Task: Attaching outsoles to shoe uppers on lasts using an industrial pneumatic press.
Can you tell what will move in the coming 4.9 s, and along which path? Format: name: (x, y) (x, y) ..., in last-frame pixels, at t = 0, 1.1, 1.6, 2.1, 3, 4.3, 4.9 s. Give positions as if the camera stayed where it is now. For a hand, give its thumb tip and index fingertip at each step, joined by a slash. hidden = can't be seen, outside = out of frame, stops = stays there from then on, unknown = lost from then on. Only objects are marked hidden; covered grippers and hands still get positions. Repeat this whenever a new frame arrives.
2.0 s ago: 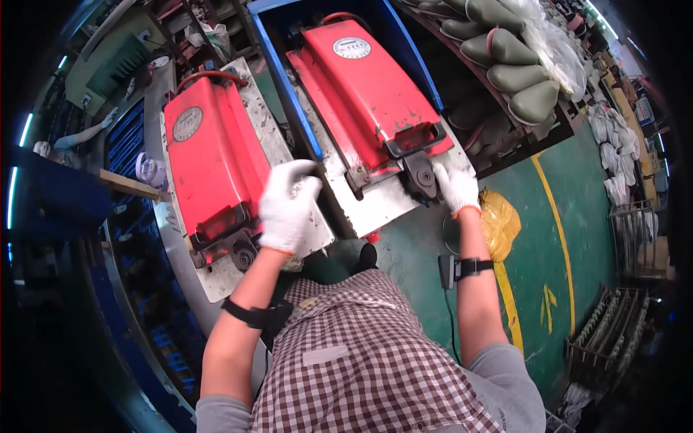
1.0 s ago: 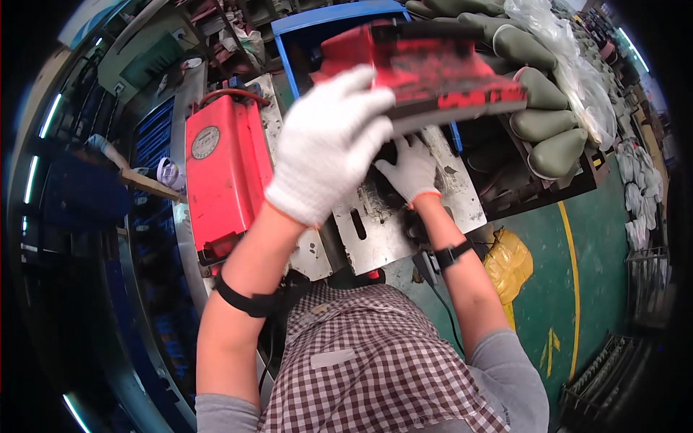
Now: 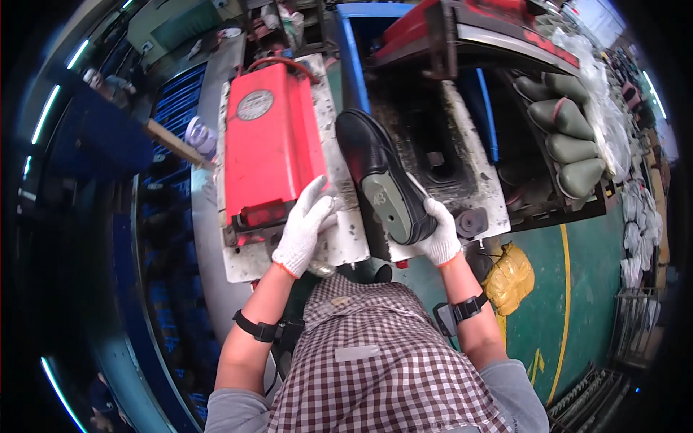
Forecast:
black shoe on green last: (384, 179) (205, 291) (172, 295) (169, 286) (169, 286) hidden hidden
black shoe on green last: hidden hidden hidden (191, 368) (191, 351) (440, 132) (430, 122)
left hand: (326, 197)/(321, 180) (203, 302)/(212, 287) (157, 297)/(164, 297) (174, 326)/(170, 339) (187, 355)/(192, 350) (346, 153)/(319, 93) outside
right hand: (428, 200)/(405, 177) (238, 304)/(228, 279) (303, 266)/(288, 254) (310, 264)/(295, 253) (312, 264)/(297, 252) (439, 150)/(455, 124) (423, 150)/(436, 123)

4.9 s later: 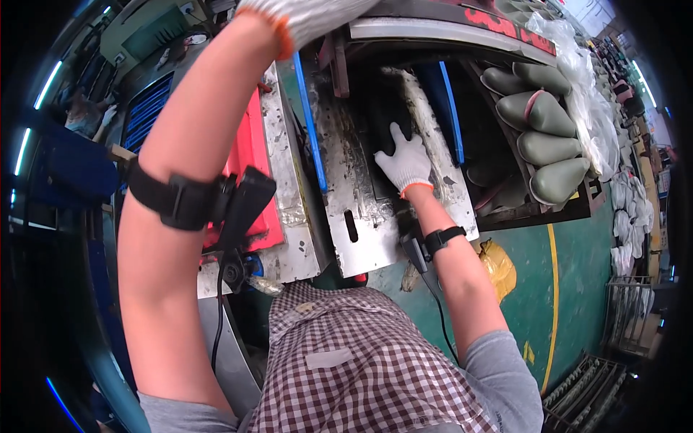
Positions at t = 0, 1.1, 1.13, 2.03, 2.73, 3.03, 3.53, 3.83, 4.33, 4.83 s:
red press lid with white dial: (444, 24) (406, 113) (405, 114) (394, 125) stops
tape-wrapped press locking lever: (409, 277) (409, 277) (409, 277) (425, 273) (448, 250) hidden hidden hidden hidden hidden
left hand: outside (413, 188)/(433, 156) (408, 194)/(428, 165) (394, 214)/(411, 201) (387, 222)/(401, 204) (270, 236)/(269, 224) (260, 243)/(241, 239) (260, 244)/(242, 239) unknown
right hand: (383, 155)/(398, 125) (450, 236)/(454, 234) (446, 242)/(448, 241) (444, 256)/(429, 264) (468, 220)/(469, 216) (458, 215)/(462, 215) (449, 208)/(454, 214) stops

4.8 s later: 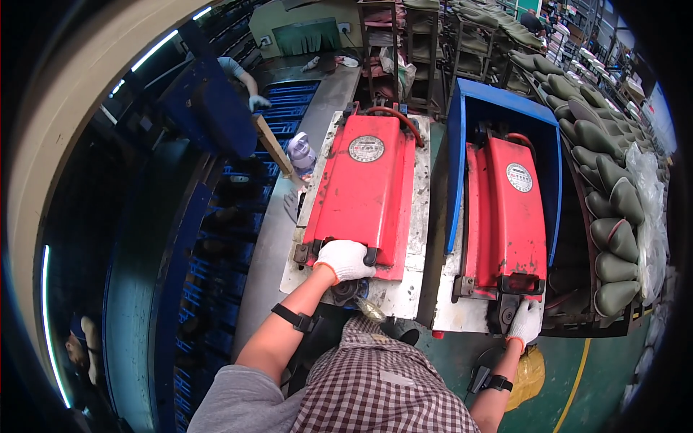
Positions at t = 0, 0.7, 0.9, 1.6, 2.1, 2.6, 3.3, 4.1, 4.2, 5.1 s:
red press lid with gray dial: (363, 192) (363, 192) (363, 192) (363, 192) (363, 192) (363, 192) (363, 192) (364, 194) (365, 192) (359, 155)
tape-wrapped press locking lever: (369, 310) (369, 310) (369, 310) (369, 310) (369, 310) (369, 310) (368, 305) (320, 306) (320, 306) (321, 311)
right hand: (527, 299)/(527, 306) (528, 299)/(528, 306) (528, 299)/(528, 306) (528, 300)/(528, 305) (528, 299)/(528, 306) (541, 310)/(536, 308) (364, 313)/(367, 312) (317, 304)/(313, 312) (315, 307)/(312, 315) (359, 220)/(383, 192)

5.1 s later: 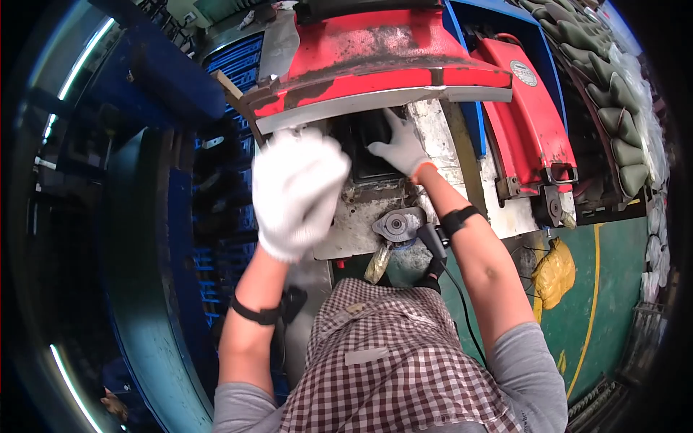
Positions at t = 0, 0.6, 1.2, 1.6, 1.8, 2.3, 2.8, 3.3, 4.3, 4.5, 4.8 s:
black shoe on green last: (371, 139) (340, 188) (276, 229) (263, 237) (261, 243) (244, 271) (222, 261) (222, 261) hidden hidden hidden
black shoe on green last: hidden hidden hidden hidden hidden (220, 322) (220, 322) (228, 318) (256, 272) (298, 225) (359, 140)
left hand: (335, 181)/(347, 163) (303, 235)/(322, 200) (303, 267)/(269, 235) (296, 272)/(250, 246) (289, 274)/(242, 251) (226, 261)/(232, 260) (215, 268)/(215, 275) (210, 326)/(224, 329) (250, 305)/(255, 272) (278, 258)/(291, 227) (296, 203)/(260, 166)
right hand: (373, 147)/(388, 111) (383, 210)/(359, 176) (352, 230)/(341, 203) (384, 213)/(381, 204) (383, 214)/(380, 206) (386, 213)/(382, 204) (389, 212)/(386, 204) (388, 210)/(385, 204) (363, 227)/(357, 216) (321, 281)/(321, 214) (363, 161)/(378, 123)

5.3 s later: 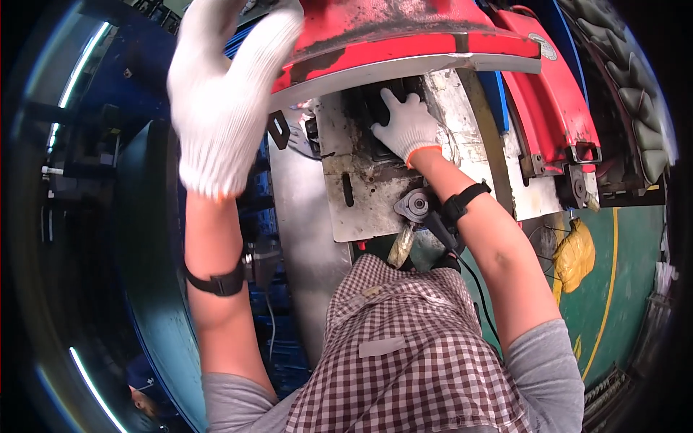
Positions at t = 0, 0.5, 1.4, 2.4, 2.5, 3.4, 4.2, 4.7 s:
red press lid with white dial: (550, 97) (550, 97) (550, 97) (550, 97) (550, 97) (566, 75) (564, 48) (564, 48)
red press lid with gray dial: (395, 38) (409, 56) (401, 91) (414, 83) stops
tape-wrapped press locking lever: (401, 247) (401, 247) (403, 247) (482, 222) stops
black shoe on green last: hidden hidden hidden hidden hidden hidden (566, 147) (453, 177)
black shoe on green last: (384, 110) (402, 118) hidden hidden hidden hidden hidden hidden
left hand: (284, 4)/outside outside/(429, 11) (443, 175)/(422, 168) (430, 139)/(427, 135) (481, 148)/(480, 141) (624, 133)/(635, 94) (523, 68)/(493, 42) (396, 156)/(407, 141)
right hand: (380, 128)/(388, 92) (424, 130)/(440, 109) (403, 241)/(383, 239) (586, 189)/(589, 193) (585, 189)/(584, 194) (577, 155)/(579, 149) (592, 150)/(572, 139) (534, 176)/(491, 189)

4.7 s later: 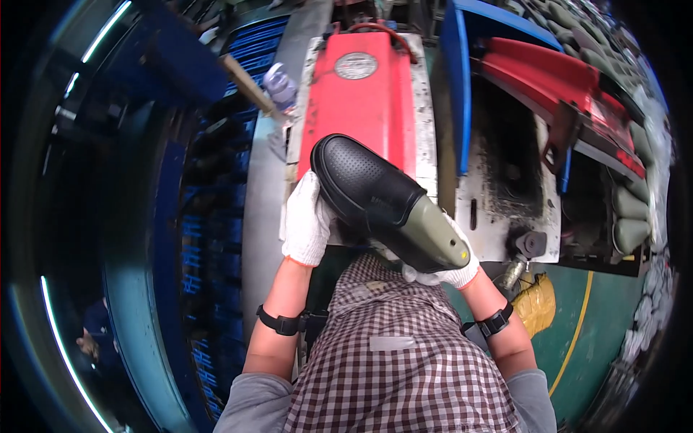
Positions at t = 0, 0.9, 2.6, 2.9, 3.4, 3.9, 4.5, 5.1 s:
red press lid with white dial: (563, 103) (563, 103) (563, 103) (563, 103) (563, 103) (563, 103) (563, 103) (555, 90)
black shoe on green last: (384, 204) (308, 226) (208, 225) (208, 225) (208, 225) hidden hidden hidden
black shoe on green last: hidden hidden (201, 299) (214, 293) (225, 293) (300, 215) (511, 167) (501, 144)
left hand: (307, 175)/(324, 163) (234, 220)/(254, 206) (203, 286)/(208, 295) (201, 288)/(210, 281) (215, 290)/(224, 287) (283, 271)/(311, 237) (400, 156)/(390, 96) (622, 78)/(584, 18)
right hand: (447, 215)/(402, 220) (333, 215)/(301, 233) (380, 222)/(374, 205) (382, 220)/(376, 203) (379, 221)/(375, 205) (342, 257)/(346, 204) (500, 174)/(527, 155) (491, 151)/(509, 129)

